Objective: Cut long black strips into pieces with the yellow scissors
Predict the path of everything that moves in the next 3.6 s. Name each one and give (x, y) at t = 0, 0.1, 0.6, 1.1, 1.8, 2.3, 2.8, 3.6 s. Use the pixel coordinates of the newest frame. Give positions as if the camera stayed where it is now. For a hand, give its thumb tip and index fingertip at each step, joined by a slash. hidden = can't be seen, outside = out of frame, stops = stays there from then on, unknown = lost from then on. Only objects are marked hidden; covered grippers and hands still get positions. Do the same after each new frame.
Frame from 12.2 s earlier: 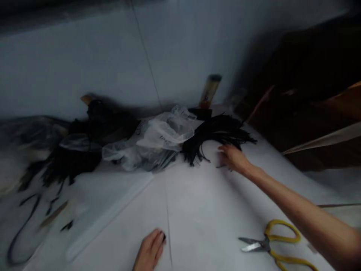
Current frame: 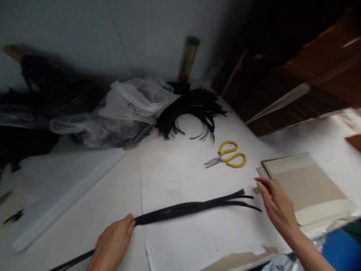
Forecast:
yellow-handled scissors: (223, 157) (223, 157) (195, 198) outside (120, 265) (125, 255) (122, 257) (167, 267)
bundle of long black strips: (169, 213) (174, 210) (145, 218) (136, 225) (127, 228) (129, 222) (123, 228) (100, 237)
left hand: (133, 220)/(136, 226) (135, 218)/(137, 226) (134, 221)/(134, 231) (129, 228)/(131, 238) (119, 229)/(124, 238) (124, 222)/(126, 234) (122, 227)/(123, 238) (100, 235)/(97, 246)
right hand: (260, 184)/(257, 179) (257, 174)/(249, 165) unknown

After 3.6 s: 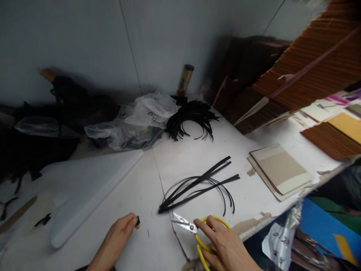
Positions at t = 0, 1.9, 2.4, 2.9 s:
yellow-handled scissors: (197, 230) hidden hidden (193, 215)
bundle of long black strips: (137, 221) hidden hidden (143, 216)
bunch of short black strips: (197, 186) (204, 159) (197, 124) (190, 126)
right hand: (208, 249)/(193, 226) (205, 166)/(200, 165) (198, 125)/(199, 126) (176, 151)/(176, 156)

